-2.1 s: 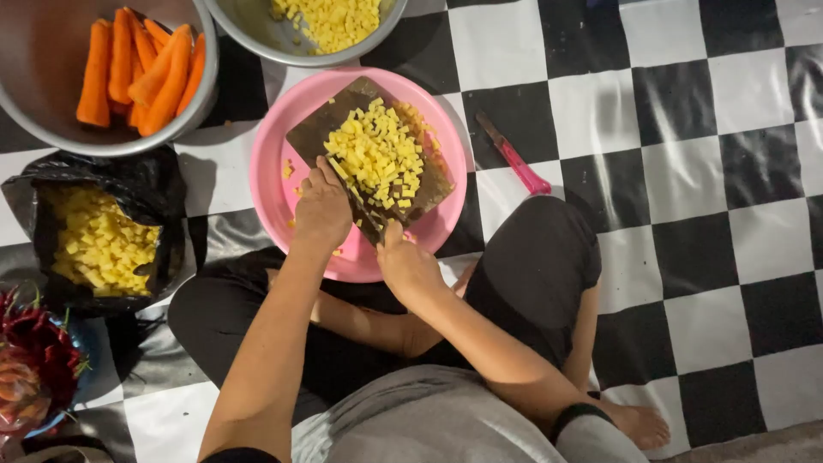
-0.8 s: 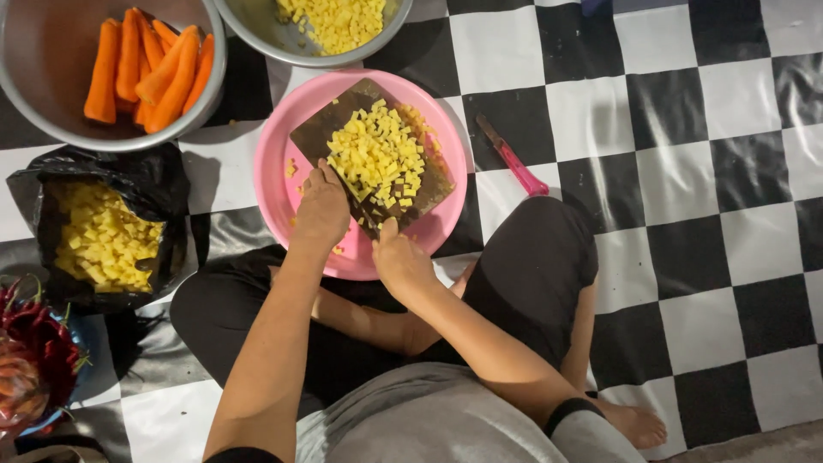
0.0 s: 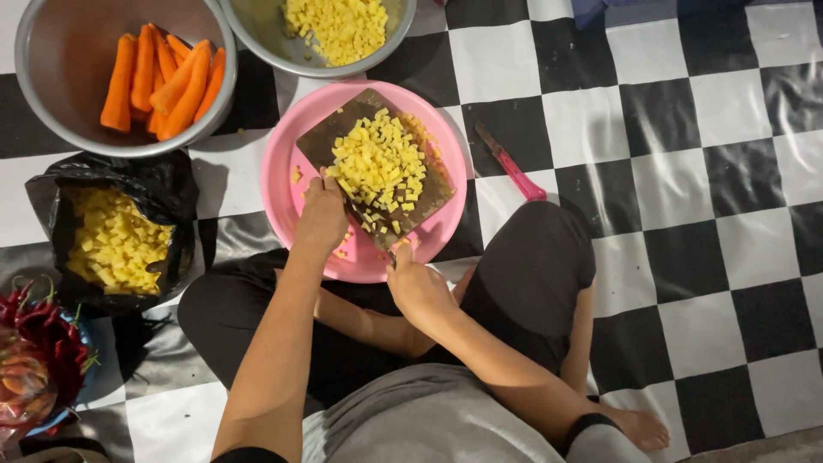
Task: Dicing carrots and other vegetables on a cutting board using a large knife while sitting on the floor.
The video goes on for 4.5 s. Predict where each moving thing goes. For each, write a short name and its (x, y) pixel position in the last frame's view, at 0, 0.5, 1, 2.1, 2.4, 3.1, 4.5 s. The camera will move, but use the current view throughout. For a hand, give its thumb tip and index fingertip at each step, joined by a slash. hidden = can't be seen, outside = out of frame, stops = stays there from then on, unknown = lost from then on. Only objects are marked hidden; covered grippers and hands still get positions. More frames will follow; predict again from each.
large black-handled knife: (377, 239) (367, 224) (386, 241) (372, 238) (369, 234) (396, 237) (382, 249)
left hand: (338, 210)/(323, 177) (333, 210)/(323, 174) (340, 207)/(324, 174) (334, 195)/(335, 194) (332, 194)/(333, 194) (347, 196)/(346, 193) (333, 185)/(328, 179)
right hand: (390, 270)/(402, 260) (372, 251)/(388, 248) (398, 272)/(413, 263) (378, 268)/(396, 252) (369, 263)/(386, 258) (407, 271)/(420, 265) (395, 278)/(410, 272)

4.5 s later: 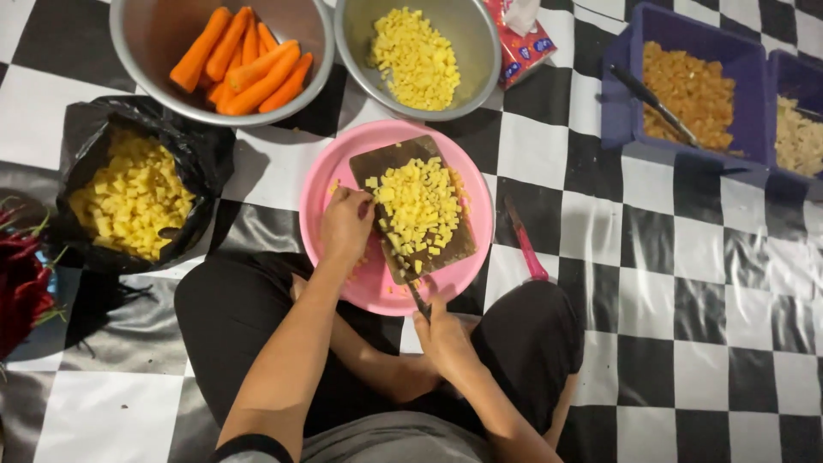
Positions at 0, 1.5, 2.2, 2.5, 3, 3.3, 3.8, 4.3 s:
large black-handled knife: (408, 283) (400, 280) (456, 260) (438, 269) (443, 265) (450, 262) (443, 271) (446, 264)
left hand: (375, 209)/(372, 201) (376, 192)/(382, 194) (351, 202)/(359, 184) (362, 210)/(372, 205) (360, 197)/(361, 190) (373, 192)/(374, 179) (363, 198)/(364, 181) (377, 203)/(377, 174)
right hand: (416, 314)/(426, 312) (409, 312)/(421, 287) (448, 293)/(462, 291) (434, 300)/(448, 301) (439, 301)/(452, 299) stops

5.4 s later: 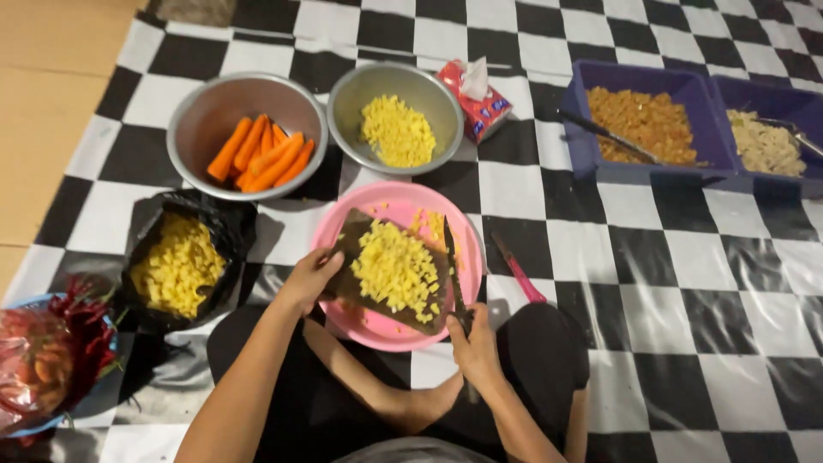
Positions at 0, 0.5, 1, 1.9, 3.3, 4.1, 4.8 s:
dark wooden cutting board: (388, 270) (329, 114) (358, 96) (361, 91) (348, 47) (375, 44) (380, 51)
large black-handled knife: (457, 286) (450, 168) (391, 129) (381, 140) (394, 144) (398, 137) (409, 122)
pile of diced yellow vegetable: (396, 268) (340, 112) (390, 101) (406, 119) hidden hidden hidden
left hand: (342, 252)/(339, 251) (275, 96)/(256, 98) (339, 61)/(329, 80) (347, 50)/(342, 71) (313, 9)/(300, 30) (359, 68)/(345, 42) (368, 72)/(356, 52)
right hand: (453, 317)/(463, 314) (447, 193)/(455, 190) (395, 134)/(389, 143) (383, 145)/(377, 153) (395, 152)/(393, 160) (393, 140)/(392, 145) (424, 151)/(421, 144)

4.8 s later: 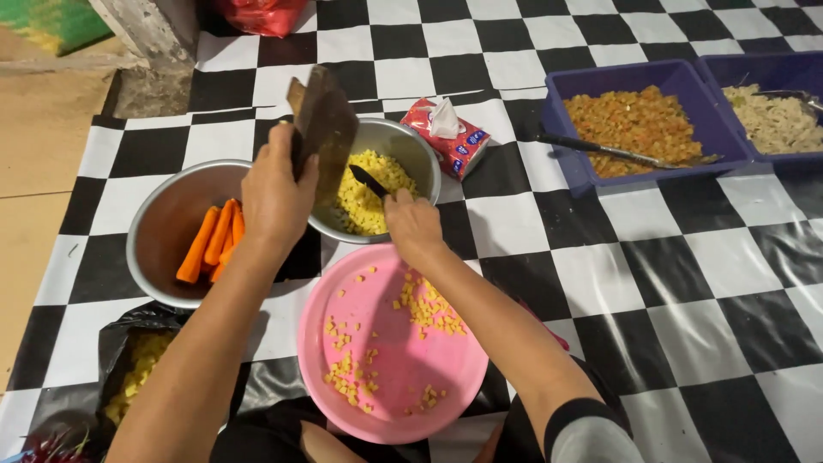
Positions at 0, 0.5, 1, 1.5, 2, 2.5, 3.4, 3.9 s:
dark wooden cutting board: (324, 134) (298, 138) (264, 142) (272, 137) (269, 136) (201, 173) (151, 305) (151, 305)
large black-handled knife: (378, 189) (378, 184) (371, 193) (361, 196) (387, 203) (403, 229) (532, 303) (524, 308)
left hand: (315, 160)/(297, 142) (285, 148)/(260, 136) (245, 146)/(222, 141) (251, 143)/(226, 137) (238, 135)/(212, 141) (155, 190)/(144, 214) (296, 354)/(263, 340) (292, 298)/(286, 292)
right hand: (400, 217)/(396, 209) (383, 232)/(386, 197) (374, 239)/(376, 212) (371, 241)/(367, 211) (391, 260)/(390, 228) (406, 282)/(407, 257) (510, 325)/(523, 313) (515, 327)/(541, 304)

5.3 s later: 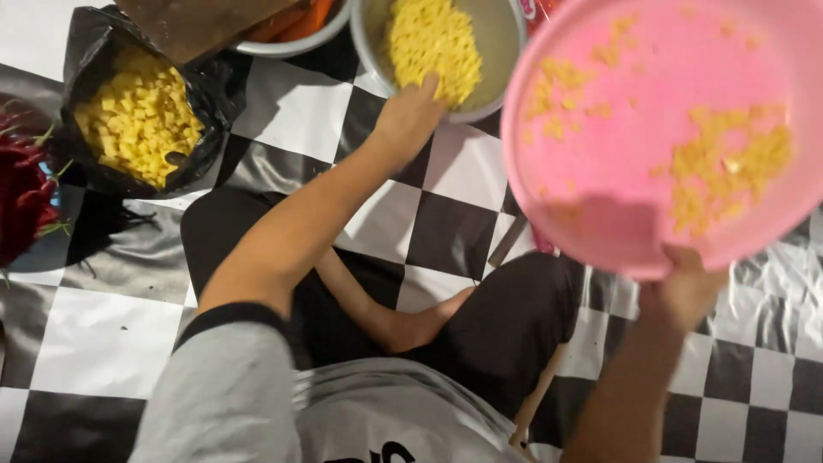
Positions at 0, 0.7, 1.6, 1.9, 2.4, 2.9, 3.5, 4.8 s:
round pink plastic tray: (666, 122) (535, 112) (521, 118) (522, 113) (532, 114) (549, 123) (541, 132) (550, 120)
metal bowl of diced yellow vegetable: (438, 41) (409, 175) stops
left hand: (424, 112)/(427, 112) (378, 223)/(372, 202) outside (626, 98)/(640, 61) (500, 185)/(509, 168) (463, 163)/(464, 127) (443, 139)/(434, 92) (542, 141)/(556, 79)
right hand: (665, 246)/(719, 205) (582, 201)/(610, 171) (583, 194)/(609, 159) (583, 192)/(607, 151) (595, 189)/(625, 146) (603, 198)/(633, 154) (597, 208)/(623, 170) (611, 204)/(643, 165)

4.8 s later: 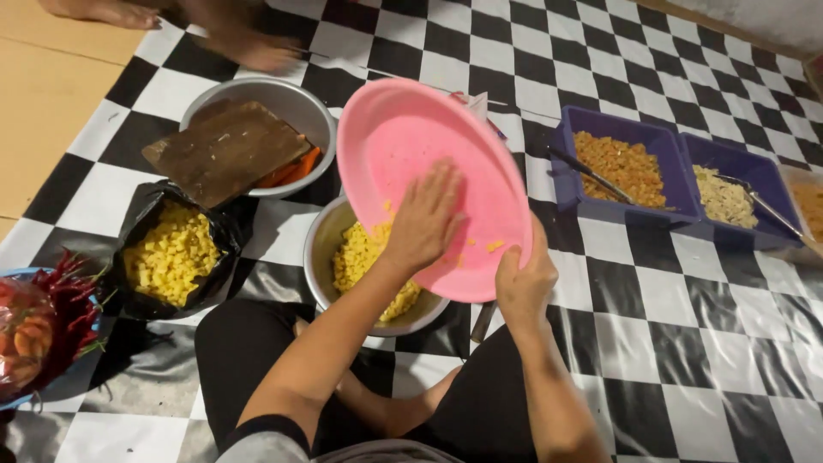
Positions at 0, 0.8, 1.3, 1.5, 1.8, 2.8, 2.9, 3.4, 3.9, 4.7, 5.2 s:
round pink plastic tray: (435, 190) (460, 177) (427, 181) (430, 179) (440, 170) (426, 184) (420, 177) (413, 176) (435, 180) (473, 170) (493, 184)
left hand: (465, 217)/(461, 176) (424, 268)/(441, 252) (426, 261)/(423, 249) (443, 256)/(453, 236) (424, 267)/(430, 248) (367, 219)/(368, 203) (367, 227)/(369, 198) (414, 273)/(410, 276) (363, 250)/(365, 245) (387, 292)/(385, 274) (371, 276)/(372, 268)
right hand: (520, 249)/(531, 218) (548, 246)/(561, 214) (515, 245)/(525, 220) (518, 250)/(528, 225) (531, 248)/(545, 226) (520, 257)/(533, 230) (514, 256)/(527, 232) (504, 250)/(516, 227) (524, 256)/(538, 231) (554, 257)/(572, 234) (569, 260)/(593, 253)

